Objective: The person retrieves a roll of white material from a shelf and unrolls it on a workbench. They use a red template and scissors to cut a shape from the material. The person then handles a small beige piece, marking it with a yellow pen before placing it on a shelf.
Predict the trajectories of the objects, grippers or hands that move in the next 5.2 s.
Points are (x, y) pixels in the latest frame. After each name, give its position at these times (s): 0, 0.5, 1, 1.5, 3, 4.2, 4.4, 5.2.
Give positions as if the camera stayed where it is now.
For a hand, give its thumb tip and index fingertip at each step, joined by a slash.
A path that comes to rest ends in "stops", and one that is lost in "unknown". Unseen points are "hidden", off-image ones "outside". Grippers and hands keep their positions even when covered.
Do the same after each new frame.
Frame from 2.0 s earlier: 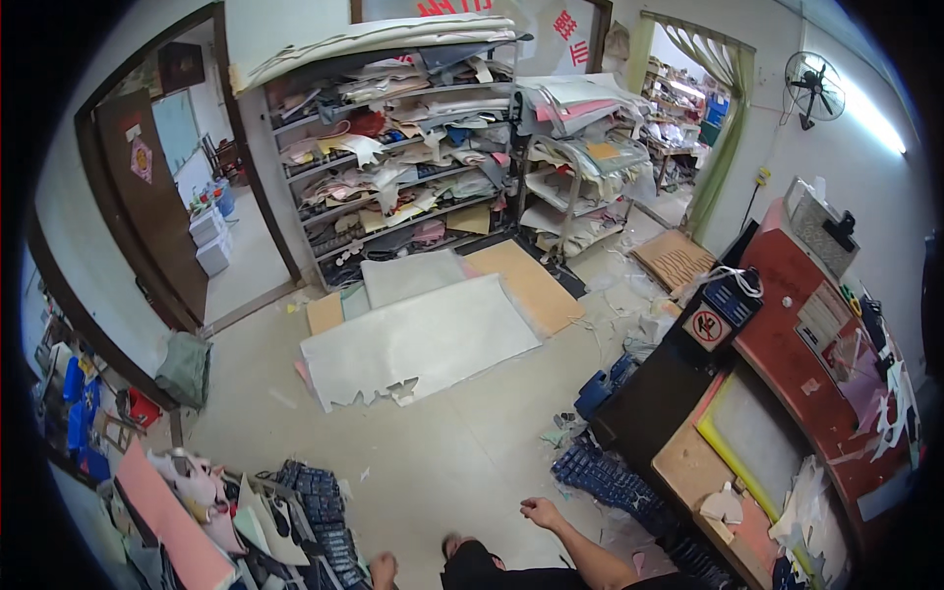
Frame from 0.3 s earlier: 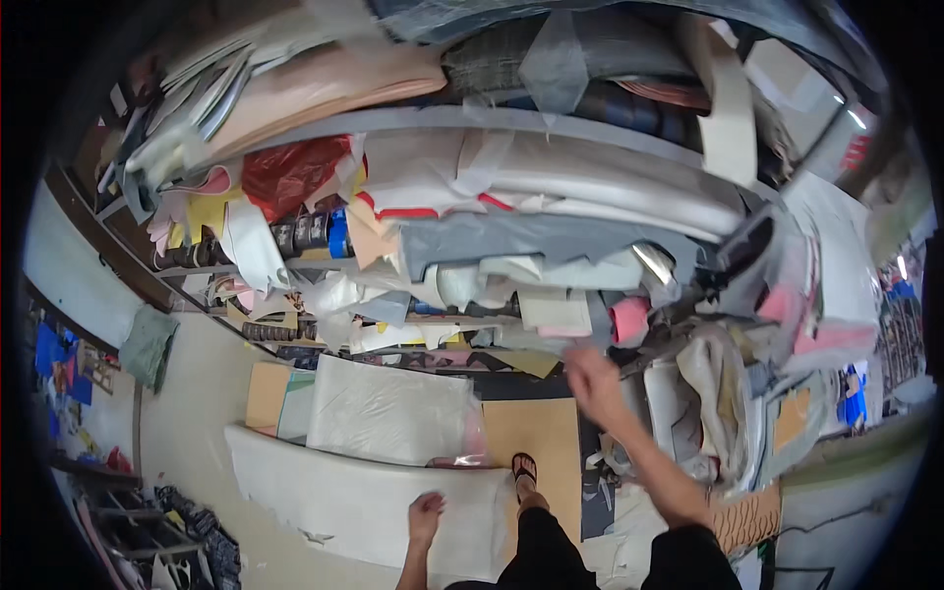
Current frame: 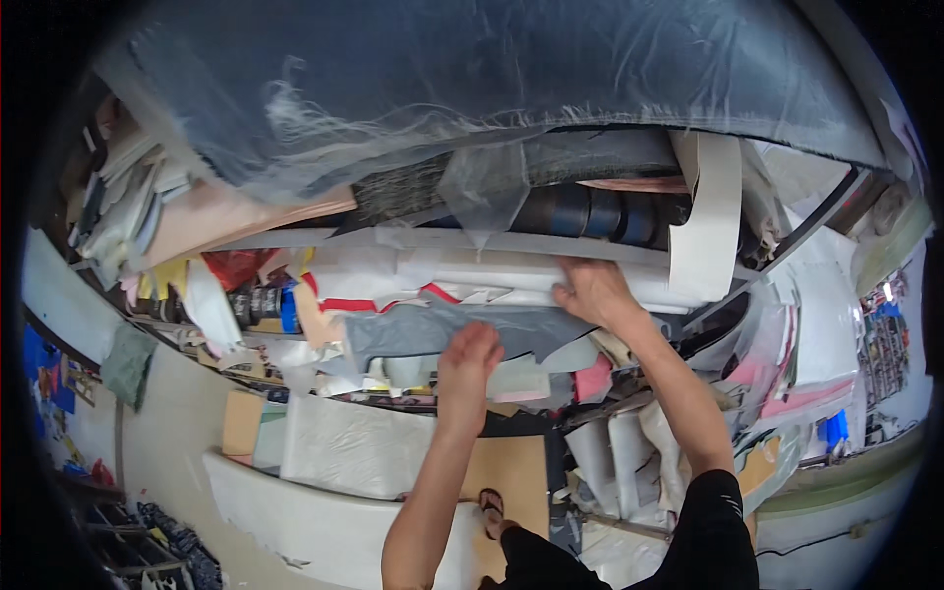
large white sheet with red backing: (479, 280) (505, 282) (421, 489) outside hidden hidden hidden hidden
left hand: (485, 332)/(485, 326) (519, 271)/(516, 273) (370, 572)/(351, 542) unknown
right hand: (566, 293)/(562, 258) (597, 268)/(606, 252) (598, 252)/(596, 230) outside unknown

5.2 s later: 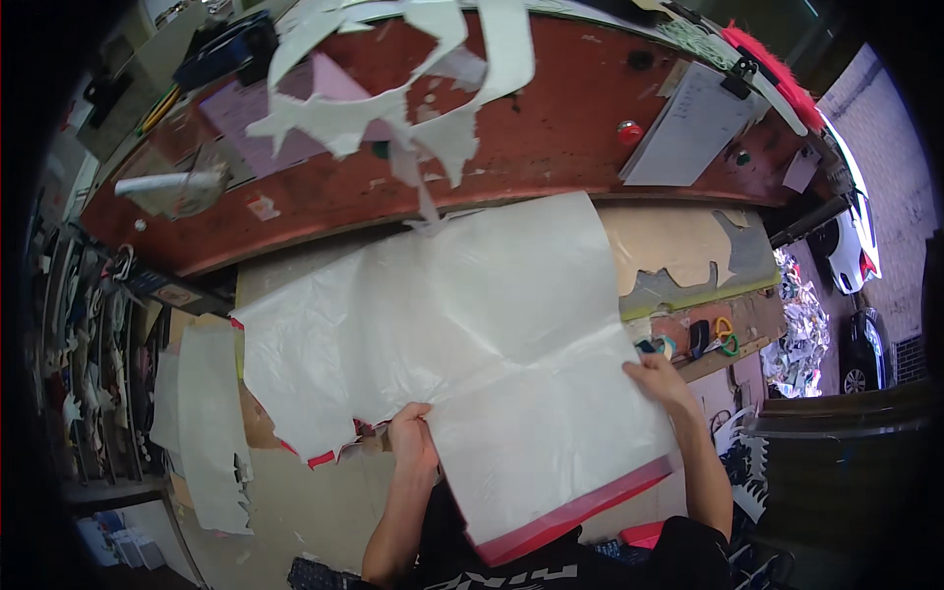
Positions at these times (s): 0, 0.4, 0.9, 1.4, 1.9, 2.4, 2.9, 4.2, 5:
large white sheet with red backing: (479, 354) (457, 360) (501, 306) (500, 299) (495, 299) (490, 307) (484, 309) (473, 289) (475, 289)
left hand: (420, 403)/(431, 391) (313, 382)/(313, 382) (392, 342)/(397, 337) (305, 317)/(284, 316) (298, 303)/(275, 296) (291, 326)/(283, 319) (295, 333)/(289, 334) (285, 299)/(289, 304) (289, 305)/(289, 305)
right hand: (626, 368)/(624, 377) (572, 391)/(560, 386) (661, 283)/(658, 276) (660, 270)/(665, 281) (656, 271)/(658, 286) (658, 273)/(659, 285) (662, 282)/(661, 290) (332, 313)/(334, 292) (349, 324)/(343, 314)

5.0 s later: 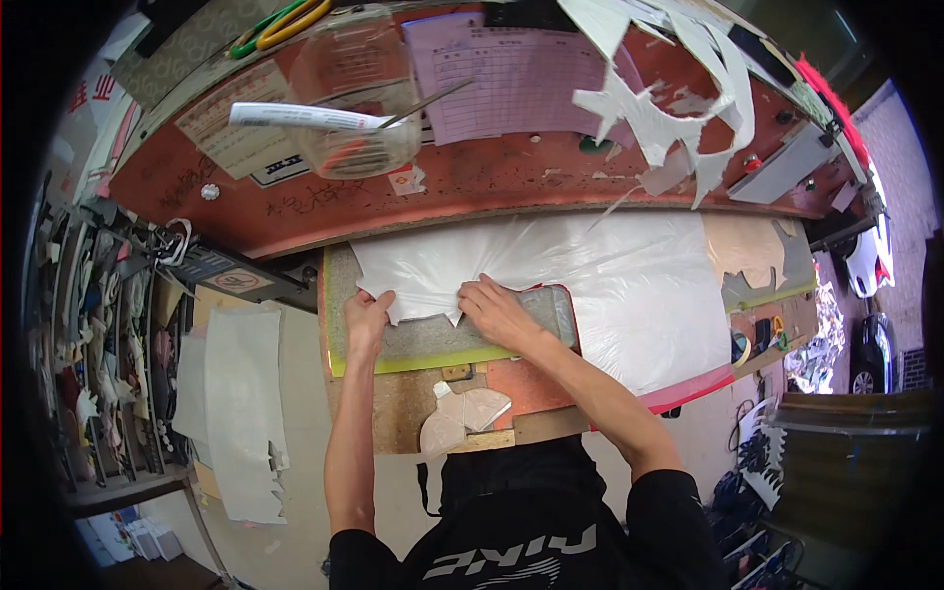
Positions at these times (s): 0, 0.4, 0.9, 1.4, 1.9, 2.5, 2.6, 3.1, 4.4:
large white sheet with red backing: (590, 280) (607, 280) (607, 280) (618, 280) (598, 277) stops
blue metal cutting die: hidden hidden hidden (705, 384) hidden hidden hidden (660, 399) (412, 274)
left hand: (392, 290)/(390, 290) (402, 298)/(392, 272) (395, 315)/(399, 303) (399, 309)/(403, 294) (411, 311)/(420, 290) (410, 317)/(409, 300) (407, 319)/(410, 303) (413, 339)/(416, 316) (401, 316)/(360, 281)
right hand: (473, 313)/(466, 302) (466, 316)/(462, 302) (686, 335)/(704, 328) (753, 322)/(760, 298) (682, 419)/(694, 408) (654, 405)/(672, 394) (661, 404)/(673, 395) (688, 440)/(700, 430) (449, 312)/(448, 275)

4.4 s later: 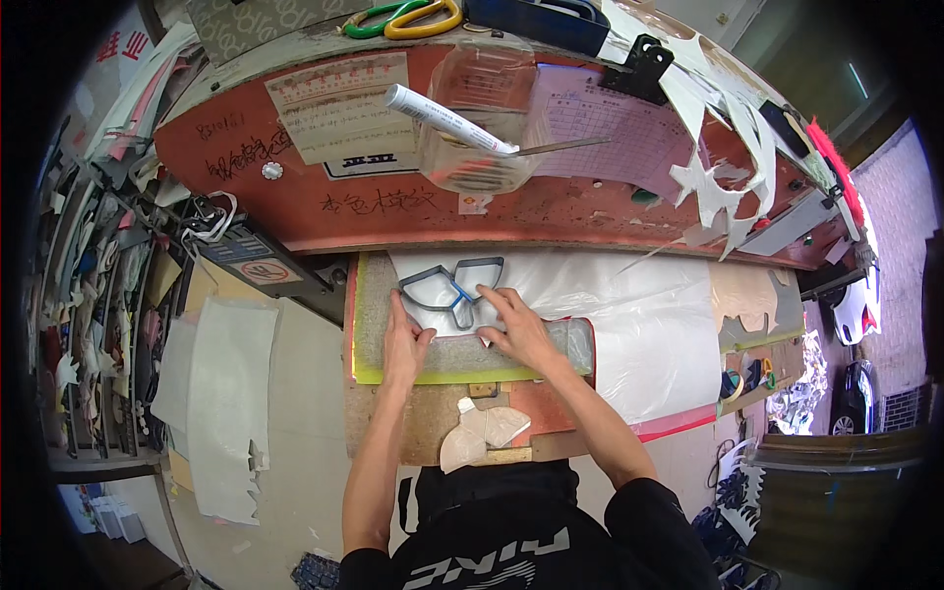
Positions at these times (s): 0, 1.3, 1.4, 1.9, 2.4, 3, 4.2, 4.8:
blue metal cutting die: (453, 291) hidden hidden hidden hidden hidden (613, 334) (586, 333)
red and white wing-shaped cutout: hidden hidden hidden hidden hidden hidden (456, 316) (385, 331)
red and white wing-shaped cutout: hidden hidden hidden hidden hidden hidden (585, 319) (570, 307)
left hand: (429, 330)/(393, 291) (538, 411)/(536, 393) (538, 396)/(535, 379) (544, 372)/(534, 360) (560, 363)/(548, 352) (558, 374)/(549, 367) (436, 324)/(414, 307) (376, 328)/(364, 297)
right hand: (482, 331)/(485, 296) (601, 244)/(603, 239) (624, 218)/(630, 208) (617, 249)/(630, 221) (619, 233)/(622, 223) (533, 287)/(532, 276) (632, 315)/(609, 296) (608, 309)/(593, 298)

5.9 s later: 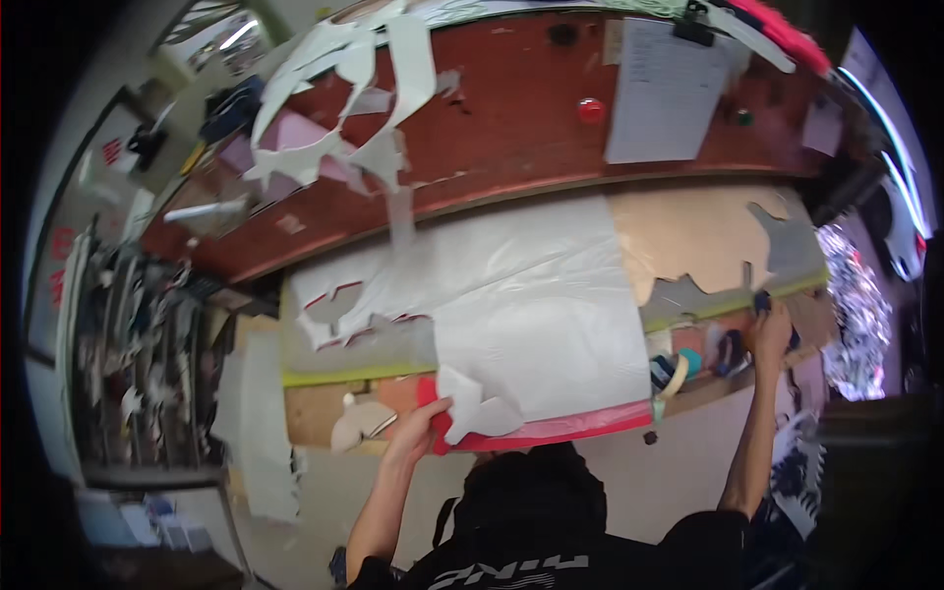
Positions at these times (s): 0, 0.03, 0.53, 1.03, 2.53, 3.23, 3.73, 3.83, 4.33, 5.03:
large white sheet with red backing: (509, 302) (509, 302) (523, 304) (499, 262) (328, 379) (263, 481) (245, 422) (229, 418) (207, 390) (200, 369)
red and white wing-shaped cutout: (432, 406) (437, 406) (438, 387) (346, 291) hidden hidden hidden hidden hidden hidden
red and white wing-shaped cutout: (475, 407) (481, 409) (485, 393) (378, 303) hidden hidden hidden hidden hidden hidden
left hand: (452, 398)/(457, 389) (452, 399)/(456, 395) (458, 380)/(460, 378) (351, 315)/(361, 300) (289, 480)/(272, 449) (318, 562)/(316, 554) (259, 495)/(259, 493) (239, 489)/(239, 487) (205, 445)/(205, 442) (195, 385)/(195, 388)
right hand: (763, 316)/(769, 311) (751, 309)/(755, 303) (631, 311)/(633, 284) (628, 236)/(644, 226) (519, 408)/(515, 354) (251, 449)/(240, 432) (244, 370)/(244, 366) (234, 366)/(233, 363) (221, 334)/(224, 333) (194, 308)/(195, 308)

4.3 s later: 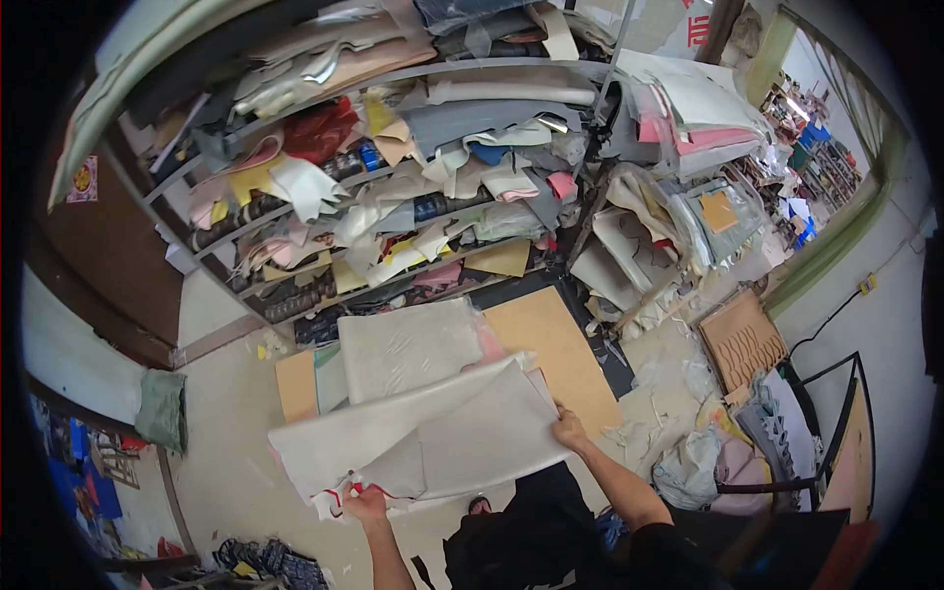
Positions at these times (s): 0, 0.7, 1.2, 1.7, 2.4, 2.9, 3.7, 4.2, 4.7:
large white sheet with red backing: (450, 442) (429, 273) (444, 252) (434, 263) hidden hidden hidden hidden hidden
left hand: (349, 481)/(351, 469) (405, 291)/(397, 288) (391, 241)/(392, 233) (423, 325)/(428, 326) (499, 537)/(494, 533) outside unknown
right hand: (558, 421)/(555, 410) (520, 220)/(519, 219) (520, 207)/(522, 207) (494, 203)/(502, 198) (508, 404)/(509, 401) (421, 541)/(420, 534) unknown

